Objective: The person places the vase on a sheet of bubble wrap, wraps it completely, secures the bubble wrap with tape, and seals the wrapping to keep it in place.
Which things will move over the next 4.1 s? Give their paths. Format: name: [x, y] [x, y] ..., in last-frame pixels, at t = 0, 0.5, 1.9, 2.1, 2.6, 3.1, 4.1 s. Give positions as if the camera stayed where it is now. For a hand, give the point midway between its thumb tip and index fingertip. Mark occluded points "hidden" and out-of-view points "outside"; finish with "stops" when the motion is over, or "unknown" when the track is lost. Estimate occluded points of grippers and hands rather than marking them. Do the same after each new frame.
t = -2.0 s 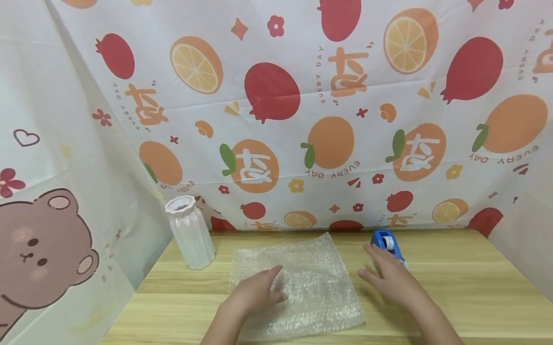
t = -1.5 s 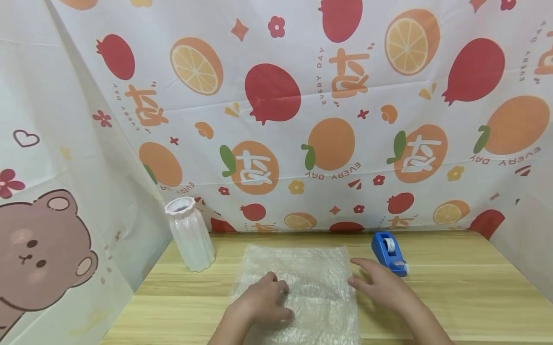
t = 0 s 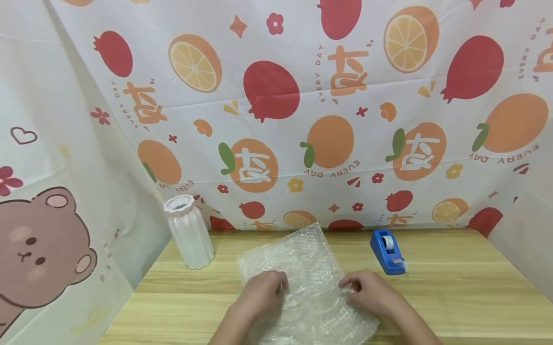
white ribbed vase: [190, 232] [190, 232] [190, 232] [190, 232] [197, 233] [277, 251] [310, 299]
left hand: [267, 297] [273, 303] [261, 264] [187, 213] [173, 205] [231, 228] [261, 303]
right hand: [328, 296] [336, 289] [308, 267] [308, 267] [307, 264] [307, 249] [323, 301]

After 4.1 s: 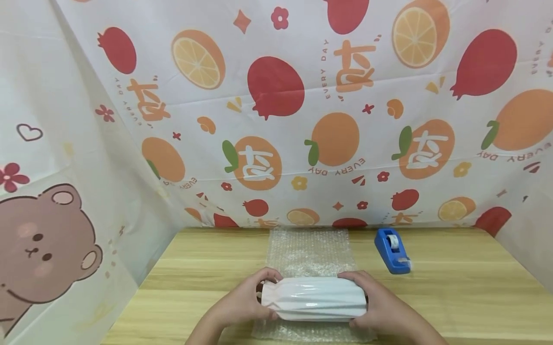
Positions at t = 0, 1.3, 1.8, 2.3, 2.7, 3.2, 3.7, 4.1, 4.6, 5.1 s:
white ribbed vase: [314, 298] [314, 300] [314, 301] [315, 302] [314, 302] [315, 300] [315, 293] [316, 289] stops
bubble wrap sheet: [311, 273] [311, 273] [311, 273] [311, 273] [311, 273] [310, 273] [310, 263] stops
left hand: [265, 302] [266, 303] [269, 303] [305, 320] [305, 319] [300, 309] [297, 297] [302, 295] [303, 294] [305, 290]
right hand: [327, 300] [327, 302] [327, 302] [328, 303] [315, 310] [309, 309] [307, 295] [304, 292] [305, 291] [306, 286]

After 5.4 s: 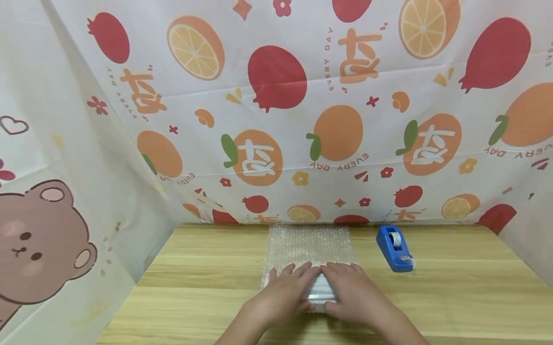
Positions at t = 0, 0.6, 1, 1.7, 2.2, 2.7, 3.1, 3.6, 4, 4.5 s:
right hand: [307, 287] [301, 290] [300, 286] [301, 284] [301, 285] [301, 288] [300, 288] [300, 286] [299, 284] [298, 279]

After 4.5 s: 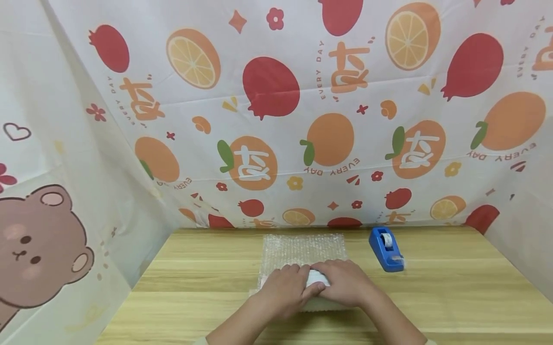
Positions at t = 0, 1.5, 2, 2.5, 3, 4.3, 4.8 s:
white ribbed vase: [314, 284] [308, 283] [309, 281] [310, 278] [309, 276] stops
left hand: [302, 281] [296, 272] [297, 262] [297, 254] [297, 254] [293, 254] [287, 262]
right hand: [293, 280] [298, 266] [296, 263] [295, 258] [295, 257] [295, 258] [298, 261]

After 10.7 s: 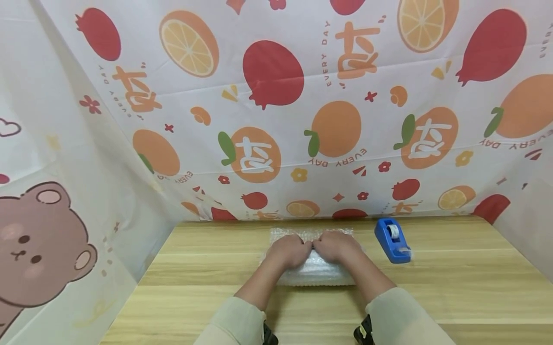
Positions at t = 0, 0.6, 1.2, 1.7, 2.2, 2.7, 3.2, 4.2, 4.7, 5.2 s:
right hand: [303, 245] [303, 245] [305, 249] [306, 250] [303, 246] [301, 253] [297, 267] [295, 257] stops

